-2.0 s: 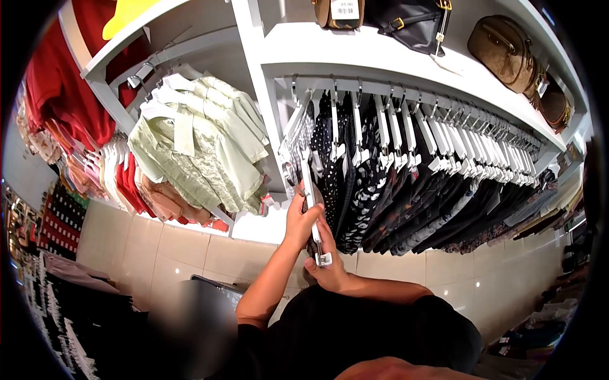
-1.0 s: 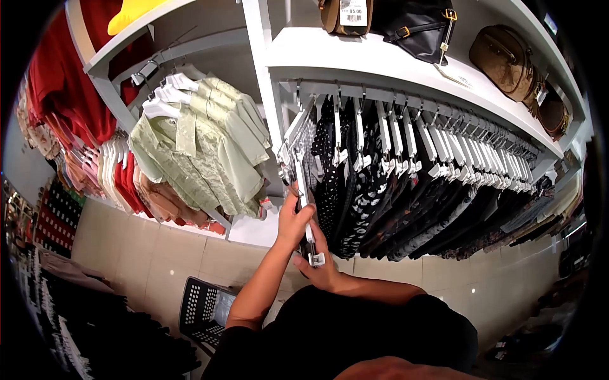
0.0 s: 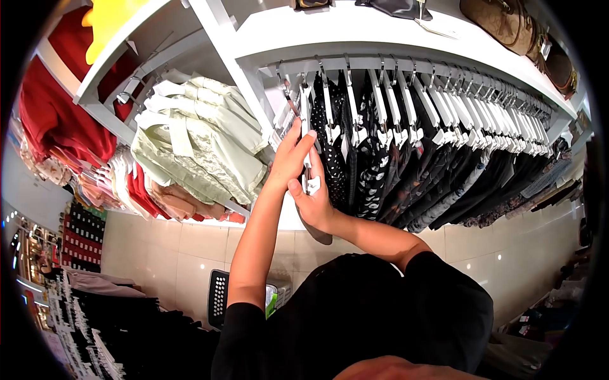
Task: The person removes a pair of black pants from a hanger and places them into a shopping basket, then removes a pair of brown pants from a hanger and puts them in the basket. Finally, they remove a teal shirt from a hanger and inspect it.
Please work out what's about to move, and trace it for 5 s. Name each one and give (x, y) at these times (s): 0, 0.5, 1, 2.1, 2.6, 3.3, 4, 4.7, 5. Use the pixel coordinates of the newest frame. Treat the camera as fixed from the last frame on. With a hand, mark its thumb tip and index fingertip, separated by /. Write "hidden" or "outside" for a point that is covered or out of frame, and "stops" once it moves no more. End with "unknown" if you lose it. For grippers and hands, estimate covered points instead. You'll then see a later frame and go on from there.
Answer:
brown pants on white clip hanger: (310, 166) (309, 166) (313, 183) stops
black shopping basket with green handle: (225, 299) (225, 299) (225, 299) (225, 299) (225, 299) (225, 299) (193, 327) (166, 318) (152, 289)
left hand: (313, 133)/(300, 118) (302, 88)/(304, 91) (300, 99)/(310, 112) (307, 129)/(312, 117) (304, 186)/(297, 164) (260, 302)/(251, 299) (243, 337)/(250, 343) (206, 322)/(212, 328) (190, 312)/(196, 319)
right hand: (291, 183)/(308, 142) (285, 127)/(305, 103) (289, 131)/(311, 108) (405, 277)/(403, 278) (391, 272)/(395, 272) (377, 255)/(380, 255) (249, 337)/(256, 330) (210, 321)/(214, 317) (192, 311)/(199, 308)

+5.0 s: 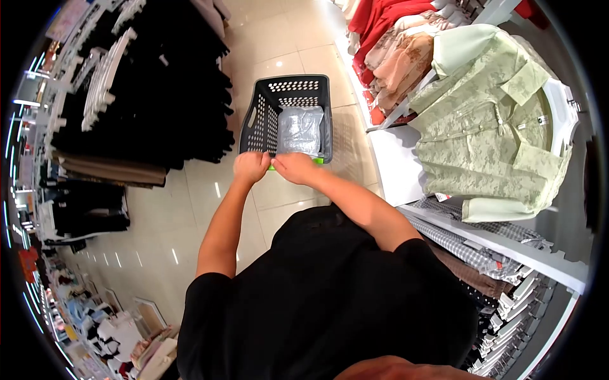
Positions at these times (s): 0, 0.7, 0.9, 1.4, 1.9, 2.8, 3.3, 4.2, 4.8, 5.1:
black shopping basket with green handle: (288, 119) (269, 41) (264, 27) (264, 8) outside outside outside outside outside outside
left hand: (268, 154)/(261, 163) (272, 63)/(267, 74) (271, 45)/(267, 56) (280, 19)/(276, 30) outside/(271, 8) outside outside outside outside outside
right hand: (274, 163)/(281, 165) (281, 65)/(287, 72) (278, 46)/(284, 53) (287, 17)/(292, 23) outside outside outside outside outside outside

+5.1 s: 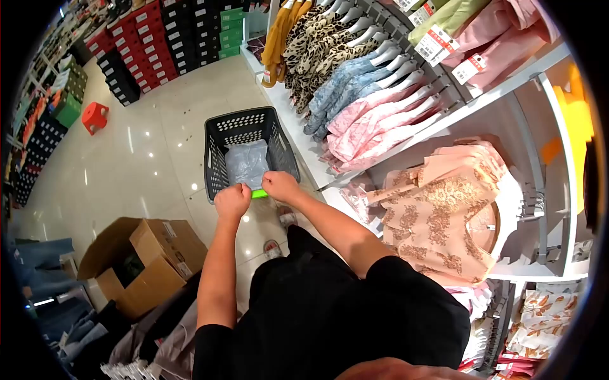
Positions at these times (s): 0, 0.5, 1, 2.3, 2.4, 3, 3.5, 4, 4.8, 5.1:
black shopping basket with green handle: (249, 152) (251, 102) (253, 78) (207, 41) (210, 40) (231, 35) (231, 32) (228, 28) (191, 12) (188, 9)
left hand: (245, 184)/(240, 192) (238, 139)/(234, 148) (234, 114)/(230, 123) (217, 72)/(212, 82) (215, 71)/(210, 80) (210, 66)/(205, 74) (211, 63)/(206, 70) (208, 56)/(204, 64) (196, 32)/(194, 40) (186, 31)/(183, 38)
right hand: (265, 181)/(266, 181) (259, 134)/(260, 136) (254, 105)/(255, 108) (231, 67)/(233, 70) (230, 67)/(232, 70) (226, 58)/(229, 62) (227, 54)/(229, 58) (225, 48)/(225, 52) (205, 27)/(207, 30) (197, 25)/(198, 28)

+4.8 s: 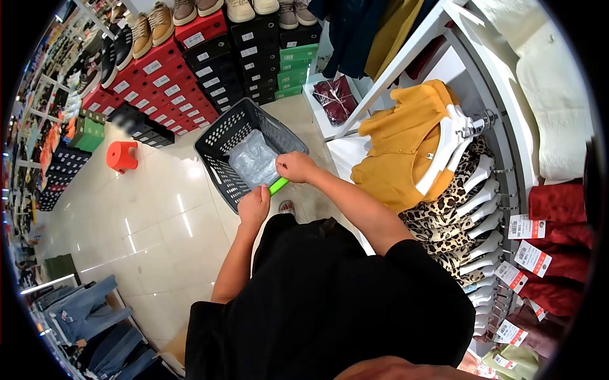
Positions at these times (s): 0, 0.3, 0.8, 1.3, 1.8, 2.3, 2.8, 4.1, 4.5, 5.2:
black shopping basket with green handle: (249, 154) (240, 132) (246, 108) (249, 90) (233, 85) (224, 86) (231, 75) (237, 36) stops
teal shirt on white hanger: (352, 28) (352, 28) (352, 28) (352, 28) (352, 28) (352, 28) (352, 28) outside (358, 19) (321, 105)
left hand: (265, 185)/(262, 196) (243, 170)/(239, 181) (225, 154)/(220, 164) (220, 134)/(217, 145) (217, 129)/(214, 136) (214, 128)/(210, 134) (232, 104)/(231, 106) (307, 34)/(309, 33) (295, 16)/(297, 13) (283, 31)/(279, 15)
right hand: (278, 167)/(280, 168) (260, 156)/(263, 157) (243, 140)/(244, 141) (261, 117)/(257, 118) (264, 123)/(256, 121) (249, 97)/(249, 96) outside outside outside (385, 48)/(361, 42)

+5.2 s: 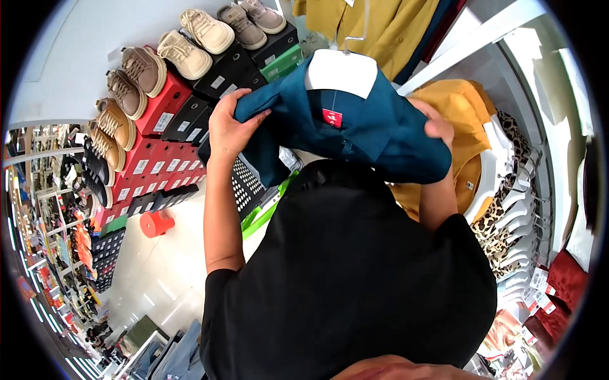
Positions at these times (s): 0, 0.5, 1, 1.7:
teal shirt on white hanger: (338, 133) (343, 155) (339, 157) (335, 164)
left hand: (268, 113)/(248, 89) (267, 140)/(255, 123) (263, 153)/(249, 139) (256, 161)/(242, 146)
right hand: (426, 127)/(386, 107) (318, 141)/(305, 118) (307, 140)/(294, 128) (313, 115)/(282, 128)

